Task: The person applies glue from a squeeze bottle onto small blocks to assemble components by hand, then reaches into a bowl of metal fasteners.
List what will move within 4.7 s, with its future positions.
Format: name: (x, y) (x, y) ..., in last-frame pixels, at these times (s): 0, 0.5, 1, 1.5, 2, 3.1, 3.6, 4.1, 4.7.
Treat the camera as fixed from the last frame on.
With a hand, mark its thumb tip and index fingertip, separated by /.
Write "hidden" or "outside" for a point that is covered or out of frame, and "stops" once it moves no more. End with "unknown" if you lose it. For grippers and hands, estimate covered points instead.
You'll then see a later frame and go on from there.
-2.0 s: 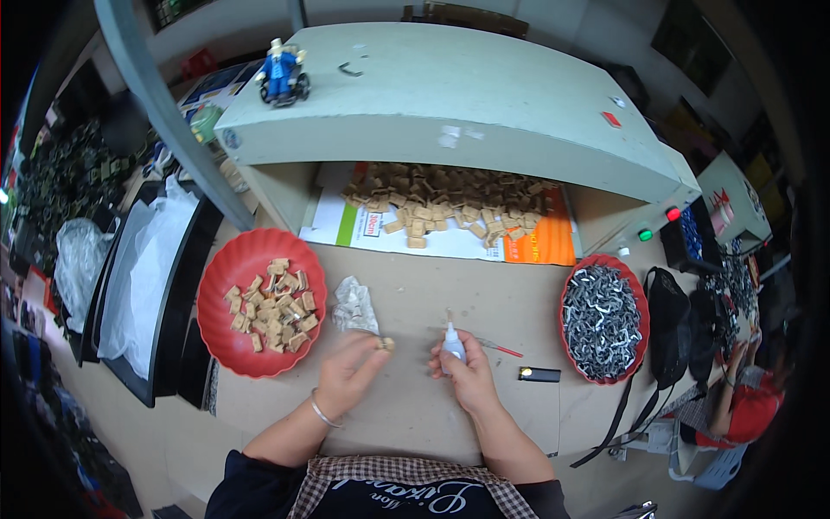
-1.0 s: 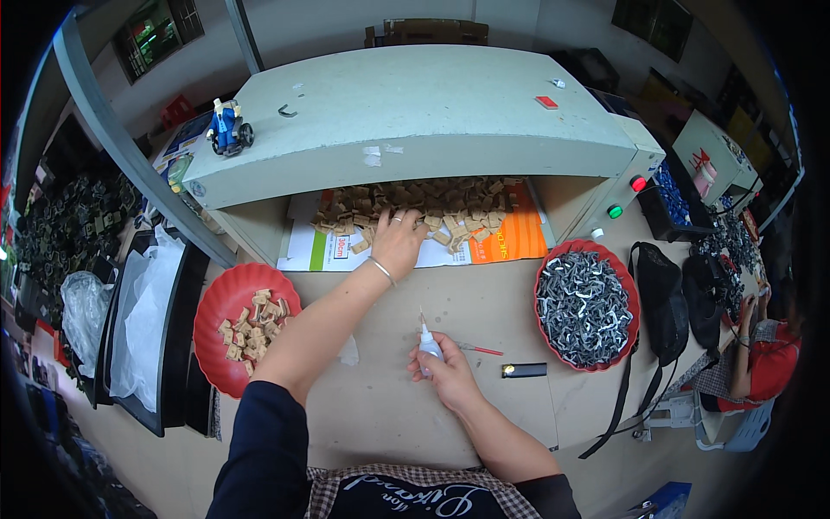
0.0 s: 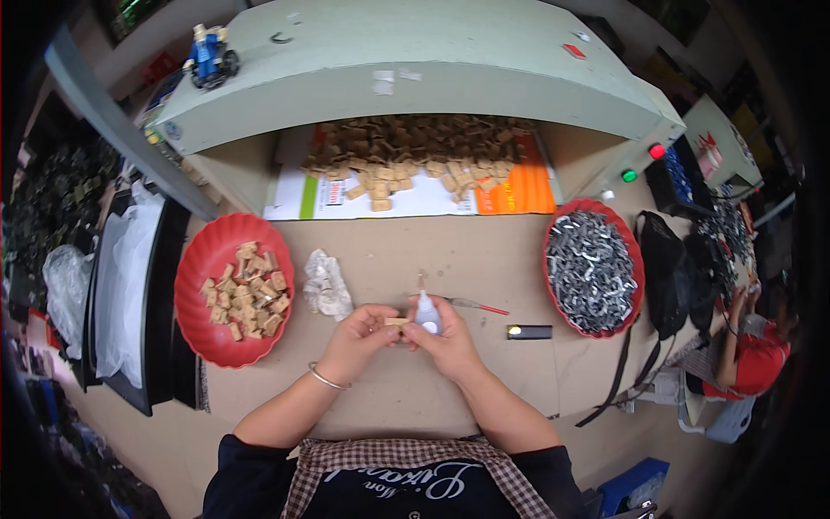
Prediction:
small white glue squeeze bottle: (427, 314) (492, 321) (585, 297) (564, 310) (428, 371) (422, 369) (438, 346) (440, 347) (435, 342)
small tan block: (396, 322) (378, 321) (387, 322) (389, 326) (399, 327) (402, 331) (407, 335) stops
gray metal clip: hidden hidden hidden (527, 285) (398, 337) (402, 335) (408, 339) (404, 340) hidden
left hand: (392, 332)/(396, 316) (372, 323)/(379, 307) (380, 324)/(387, 306) (382, 327)/(388, 311) (393, 332)/(400, 313) (395, 342)/(401, 323) (394, 342)/(404, 326) (391, 339)/(402, 315) (399, 343)/(398, 332)
right hand: (409, 325)/(412, 298) (469, 319)/(478, 312) (577, 297)/(584, 291) (537, 303)/(542, 290) (416, 345)/(414, 339) (420, 342)/(414, 333) (413, 343)/(416, 326) (408, 350)/(418, 340) (409, 347)/(416, 330)

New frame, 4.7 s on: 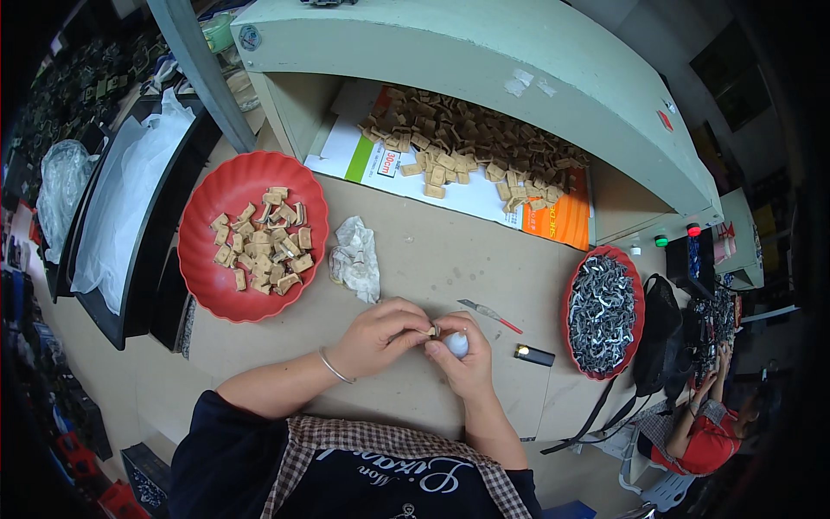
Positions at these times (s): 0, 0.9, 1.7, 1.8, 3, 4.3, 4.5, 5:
small white glue squeeze bottle: (456, 344) (454, 343) (448, 343) (447, 343) (452, 350) (447, 344) (453, 340) (468, 330)
left hand: (421, 336)/(425, 325) (413, 341)/(421, 330) (409, 328)/(416, 313) (410, 329)/(416, 313) (408, 327)/(414, 317) (409, 324)/(420, 304) (406, 320)/(419, 301) (423, 340)/(429, 330)
right hand: (429, 342)/(440, 327) (424, 344)/(433, 331) (422, 342)/(433, 331) (422, 342)/(432, 332) (427, 344)/(436, 329) (420, 340)/(433, 330) (426, 340)/(434, 329) (444, 334)/(444, 323)

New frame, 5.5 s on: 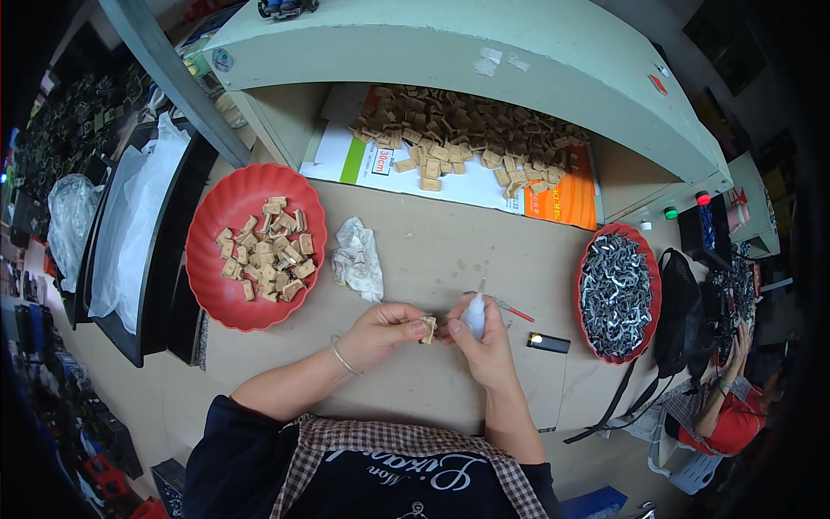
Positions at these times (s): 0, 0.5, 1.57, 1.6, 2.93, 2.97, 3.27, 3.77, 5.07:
small white glue squeeze bottle: (475, 315) (520, 310) (468, 344) (468, 344) (459, 344) stops
small tan block: (427, 330) (420, 314) (418, 308) (418, 307) hidden hidden (415, 306) stops
gray metal clip: (423, 320) (418, 301) (411, 298) (412, 298) hidden hidden (409, 298) stops
left hand: (421, 328)/(433, 328) (407, 310)/(422, 307) (404, 307)/(416, 303) (404, 307)/(416, 303) unknown
right hand: (451, 323)/(457, 304) (504, 315)/(516, 288) (456, 348)/(480, 331) (454, 349)/(480, 331) (442, 349)/(470, 332) (442, 349)/(470, 332) (441, 351)/(468, 334) (440, 351)/(467, 334) (447, 354)/(473, 339)

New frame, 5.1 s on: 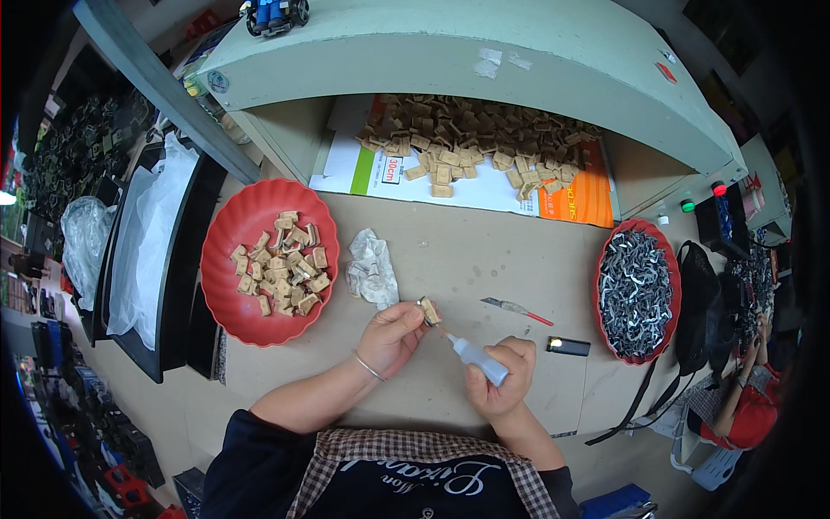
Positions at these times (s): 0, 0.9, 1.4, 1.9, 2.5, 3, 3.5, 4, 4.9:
small white glue squeeze bottle: (479, 359) (478, 360) (509, 304) (508, 320) (492, 323) stops
small tan block: (429, 311) (427, 309) (434, 321) (449, 334) (440, 329) (437, 319) (442, 322) (454, 330) (451, 331)
gray metal clip: (421, 304) (420, 301) (429, 310) (433, 314) (437, 319) (442, 322) (447, 325) (453, 329) (454, 328)
left hand: (413, 312)/(427, 308) (414, 309)/(426, 306) (419, 319)/(431, 314) (446, 346)/(443, 332) (437, 330)/(440, 325) (429, 314)/(439, 312) (435, 327)/(439, 319) (449, 349)/(452, 323) (446, 350)/(452, 327)
right hand: (464, 364)/(490, 348) (463, 364)/(489, 349) (514, 310)/(515, 290) (498, 318)/(502, 304) (471, 328)/(473, 317) (464, 326)/(468, 316) stops

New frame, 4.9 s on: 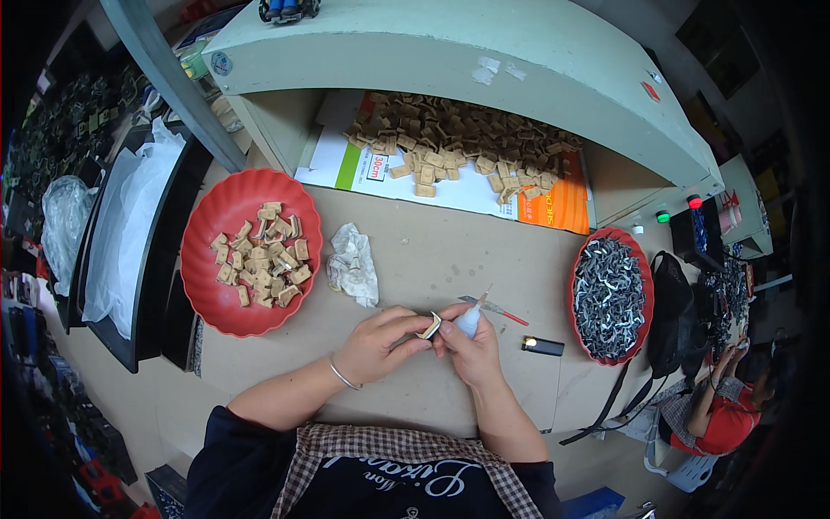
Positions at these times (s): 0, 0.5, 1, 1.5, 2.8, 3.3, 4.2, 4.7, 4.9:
small white glue squeeze bottle: (467, 322) (454, 323) (453, 319) (452, 317) (593, 317) (626, 337) (482, 343) (452, 356) (454, 362)
small tan block: hidden hidden hidden hidden (412, 319) (412, 320) (431, 337) (416, 321) (410, 314)
left hand: (424, 345)/(431, 323) (286, 281)/(278, 253) (469, 215)/(478, 191) (478, 160)/(481, 143) (408, 322)/(411, 308) (407, 321)/(410, 306) (422, 340)/(432, 328) (404, 324)/(416, 311) (408, 321)/(417, 301)
right hand: (445, 324)/(445, 315) (431, 324)/(432, 315) (431, 322)/(430, 314) (430, 320)/(428, 310) (584, 314)/(597, 304) (608, 323)/(610, 323) (449, 330)/(457, 327) (433, 337)/(441, 330) (442, 336)/(450, 332)

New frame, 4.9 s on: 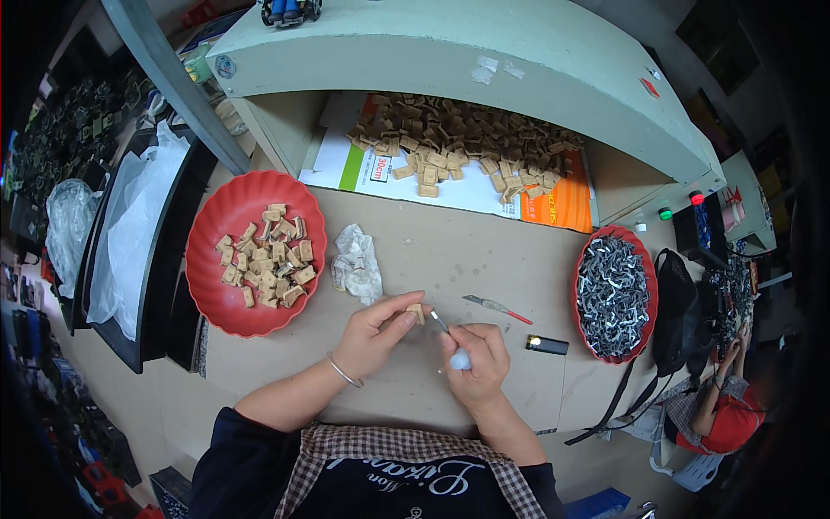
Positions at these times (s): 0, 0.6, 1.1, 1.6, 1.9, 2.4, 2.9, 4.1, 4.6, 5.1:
small white glue squeeze bottle: (459, 361) (438, 365) (439, 365) (451, 345) (454, 346) (452, 345) (454, 349) (457, 355) (465, 349) (450, 354)
small tan block: (415, 313) (423, 317) (425, 319) (419, 319) (425, 327) (425, 328) (426, 329) (425, 327) (427, 324) (425, 330)
gray metal clip: (438, 320) (423, 323) (422, 324) (419, 327) (423, 331) (422, 332) (424, 333) (427, 325) (424, 325) (421, 331)
right hand: (447, 335)/(456, 330) (432, 337)/(438, 327) (433, 338)/(440, 326) (425, 338)/(436, 320) (426, 343)/(436, 332) (425, 345)/(435, 334) (426, 347)/(439, 336) (432, 341)/(441, 328) (442, 339)/(447, 325) (423, 347)/(437, 330)

